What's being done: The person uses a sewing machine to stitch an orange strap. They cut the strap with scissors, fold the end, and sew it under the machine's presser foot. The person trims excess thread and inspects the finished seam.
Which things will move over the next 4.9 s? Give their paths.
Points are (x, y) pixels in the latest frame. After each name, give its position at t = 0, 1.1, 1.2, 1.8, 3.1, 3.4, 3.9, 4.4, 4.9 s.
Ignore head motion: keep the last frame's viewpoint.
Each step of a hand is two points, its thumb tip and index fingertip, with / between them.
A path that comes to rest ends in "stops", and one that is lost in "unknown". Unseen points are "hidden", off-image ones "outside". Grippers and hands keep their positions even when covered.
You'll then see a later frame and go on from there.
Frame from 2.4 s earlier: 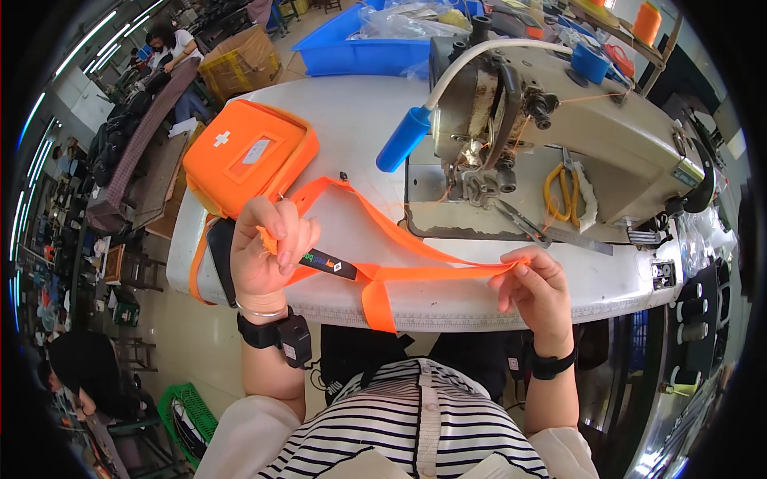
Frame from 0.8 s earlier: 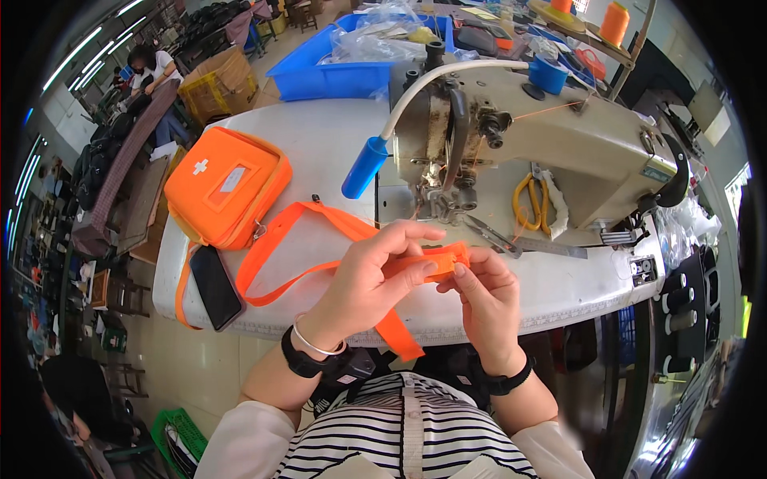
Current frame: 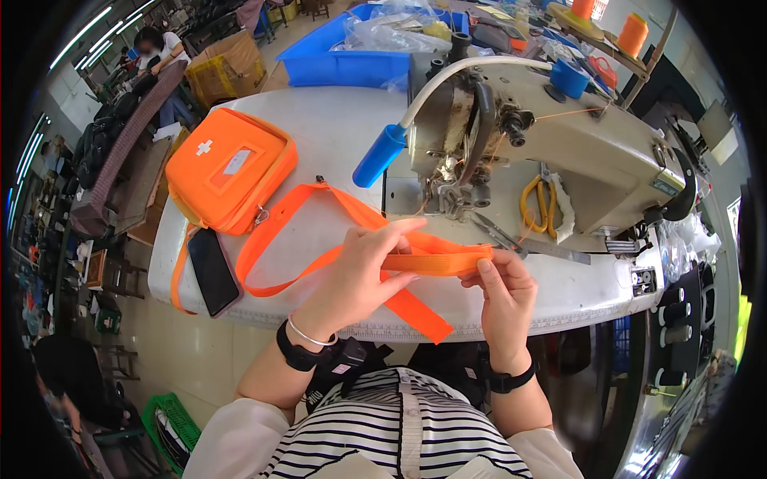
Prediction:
orange strap: (401, 260) (373, 251) (374, 253) (386, 236) (380, 270) (375, 256) (389, 279) (408, 289) (367, 235)
left hand: (409, 278)/(422, 223) (345, 244)/(352, 242) (345, 246)/(350, 244) (356, 229)/(374, 207) (366, 280)/(400, 249) (359, 279)/(382, 223) (387, 299)/(406, 257) (387, 309)/(404, 284) (343, 216)/(350, 202)
right hand: (482, 260)/(475, 255) (508, 260)/(503, 255) (510, 257)/(505, 253) (464, 254)/(455, 250) (512, 229)/(502, 230) (508, 232)/(499, 233) (511, 229)/(501, 230) (504, 234)/(493, 233) (455, 252)/(448, 253)

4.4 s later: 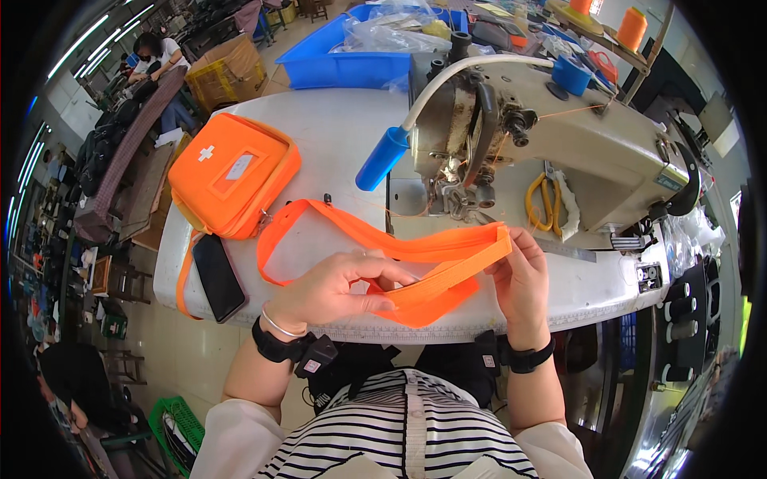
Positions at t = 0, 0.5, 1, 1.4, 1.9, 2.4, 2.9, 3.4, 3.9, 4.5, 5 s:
orange strap: (413, 291) (372, 237) (317, 234) (319, 233) (320, 232) (320, 233) (315, 236) (310, 218) (314, 217) (318, 207) (318, 202)
left hand: (393, 311)/(409, 286) (347, 219)/(354, 204) (416, 252)/(413, 236) (415, 260)/(419, 247) (420, 259)/(421, 247) (416, 255)/(421, 247) (413, 253)/(413, 245) (410, 218)/(407, 213) (410, 223)/(409, 219) (418, 205)/(421, 206) (418, 202)/(424, 198)
right hand: (509, 234)/(498, 233) (460, 252)/(454, 253) (436, 257)/(431, 254) (434, 263)/(433, 256) (433, 265)/(433, 260) (438, 260)/(435, 255) (437, 258)/(432, 252) (474, 249)/(453, 234) (474, 255)/(448, 232) (475, 232)/(443, 206) (478, 229)/(448, 210)

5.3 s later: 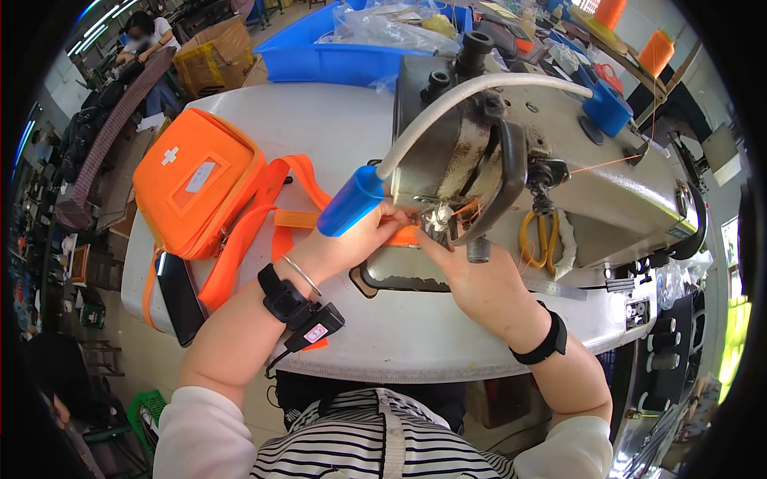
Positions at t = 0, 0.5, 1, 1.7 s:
left hand: (400, 224)/(403, 222) (400, 215)/(389, 212) (404, 211)/(399, 199) (408, 204)/(402, 194)
right hand: (464, 265)/(429, 236) (478, 283)/(448, 249) (703, 231)/(702, 217) (696, 195)/(698, 193)

